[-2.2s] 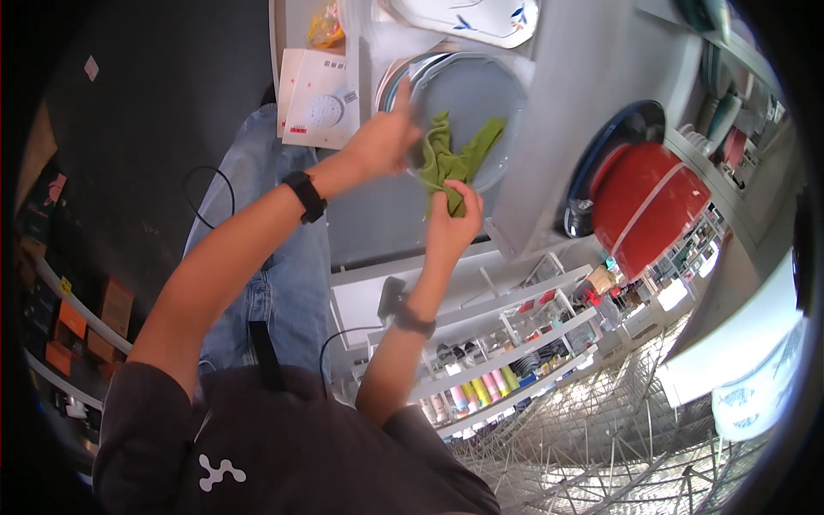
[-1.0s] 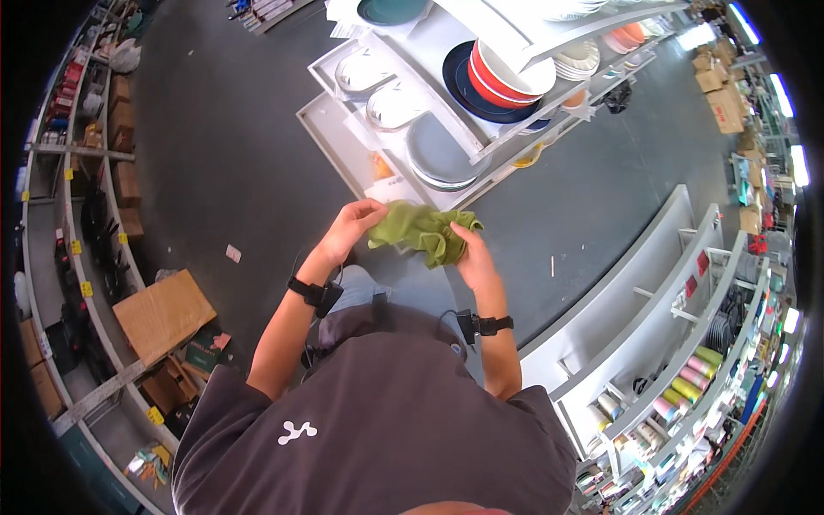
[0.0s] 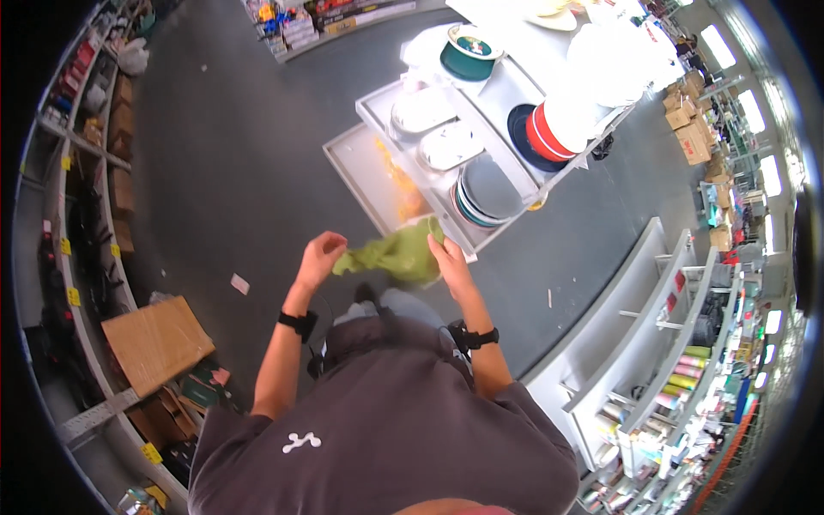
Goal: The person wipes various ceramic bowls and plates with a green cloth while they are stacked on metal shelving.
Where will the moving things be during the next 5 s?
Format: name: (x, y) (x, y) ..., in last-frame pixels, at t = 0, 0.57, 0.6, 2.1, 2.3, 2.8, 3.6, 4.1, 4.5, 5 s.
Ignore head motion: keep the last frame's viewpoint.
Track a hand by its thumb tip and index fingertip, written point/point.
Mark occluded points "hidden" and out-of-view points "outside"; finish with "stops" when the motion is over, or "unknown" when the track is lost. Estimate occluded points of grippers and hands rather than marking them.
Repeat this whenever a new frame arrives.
green cloth: (399, 252) (404, 186) (401, 185) (287, 58) (302, 41) (344, 40) (339, 33) (352, 48) (338, 54) (330, 47)
left hand: (344, 246)/(345, 242) (364, 200)/(356, 181) (361, 196)/(354, 179) (269, 24)/(249, 26) (280, 11)/(261, 12) (344, 21)/(336, 18) (346, 23)/(355, 45) (350, 28)/(357, 34) (328, 31)/(347, 30) (332, 20)/(338, 20)
right hand: (430, 237)/(421, 236) (421, 175)/(401, 182) (420, 169)/(398, 173) (329, 76)/(320, 74) (330, 62)/(329, 62) (341, 36)/(352, 36) (332, 22)/(356, 22) (356, 64)/(376, 63) (362, 74)/(375, 84) (330, 79)/(349, 73)

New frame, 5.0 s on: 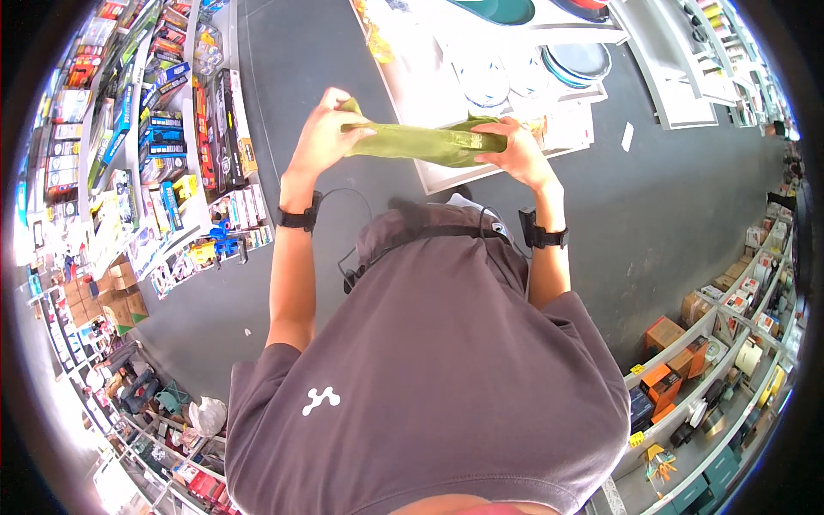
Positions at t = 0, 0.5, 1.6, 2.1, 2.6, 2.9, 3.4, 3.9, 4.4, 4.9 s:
green cloth: (425, 143) (420, 126) (444, 161) (460, 129) (488, 140) (474, 140) (527, 149) (475, 93) (480, 82) (487, 79)
left hand: (368, 131)/(367, 122) (346, 110)/(355, 109) (403, 138)/(395, 136) (414, 126)/(404, 126) (432, 144)/(428, 148) (423, 164)/(421, 163) (491, 176)/(488, 175) (459, 120)/(451, 119) (473, 129)/(467, 127) (487, 116)/(463, 105)
right hand: (481, 155)/(479, 130) (492, 125)/(489, 119) (488, 179)/(487, 173) (505, 128)/(503, 125) (530, 113)/(530, 110) (526, 129)/(523, 123) (577, 128)/(575, 127) (508, 61)/(506, 51) (470, 77)/(467, 60) (493, 90)/(483, 73)

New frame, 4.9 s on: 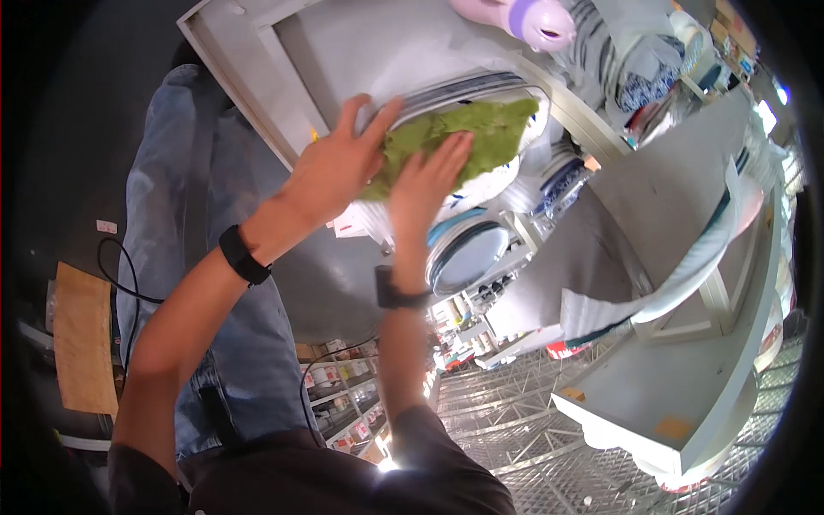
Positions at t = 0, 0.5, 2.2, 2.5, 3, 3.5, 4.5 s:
green cloth: (453, 139) (459, 138) (475, 246) (428, 204) (443, 189) (517, 181) (393, 294)
left hand: (376, 152)/(405, 101) (379, 150)/(406, 105) (377, 141)/(403, 97) (381, 141)/(403, 97) (388, 134)/(408, 96) (392, 140)/(415, 103) (353, 156)/(358, 118)
right hand: (429, 148)/(468, 130) (461, 135)/(494, 120) (490, 278)/(493, 249) (441, 206)/(446, 192) (433, 187)/(464, 171) (471, 153)/(491, 142) (424, 322)/(436, 277)

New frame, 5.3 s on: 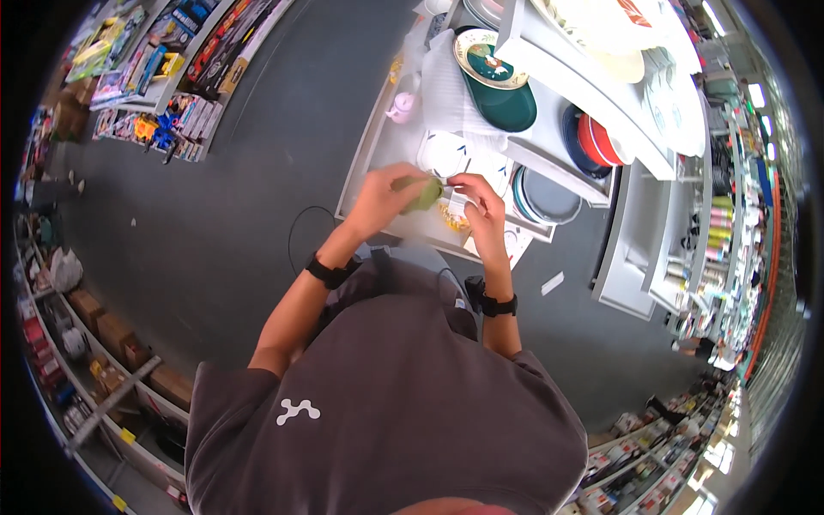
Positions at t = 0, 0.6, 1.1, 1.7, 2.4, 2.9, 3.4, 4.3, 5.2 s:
green cloth: (420, 192) (413, 221) (395, 215) (310, 230) (203, 205) (203, 117) (257, 45) outside outside
left hand: (422, 186)/(423, 184) (392, 182)/(391, 185) (358, 183)/(360, 193) (273, 232)/(264, 210) (157, 188)/(155, 179) (153, 112)/(156, 111) (253, 40)/(260, 40) outside outside
right hand: (466, 208)/(452, 181) (448, 241)/(455, 235) (436, 226)/(437, 225) (373, 230)/(380, 215) (286, 150)/(289, 143) (312, 71)/(312, 63) (262, 33)/(269, 35) outside outside

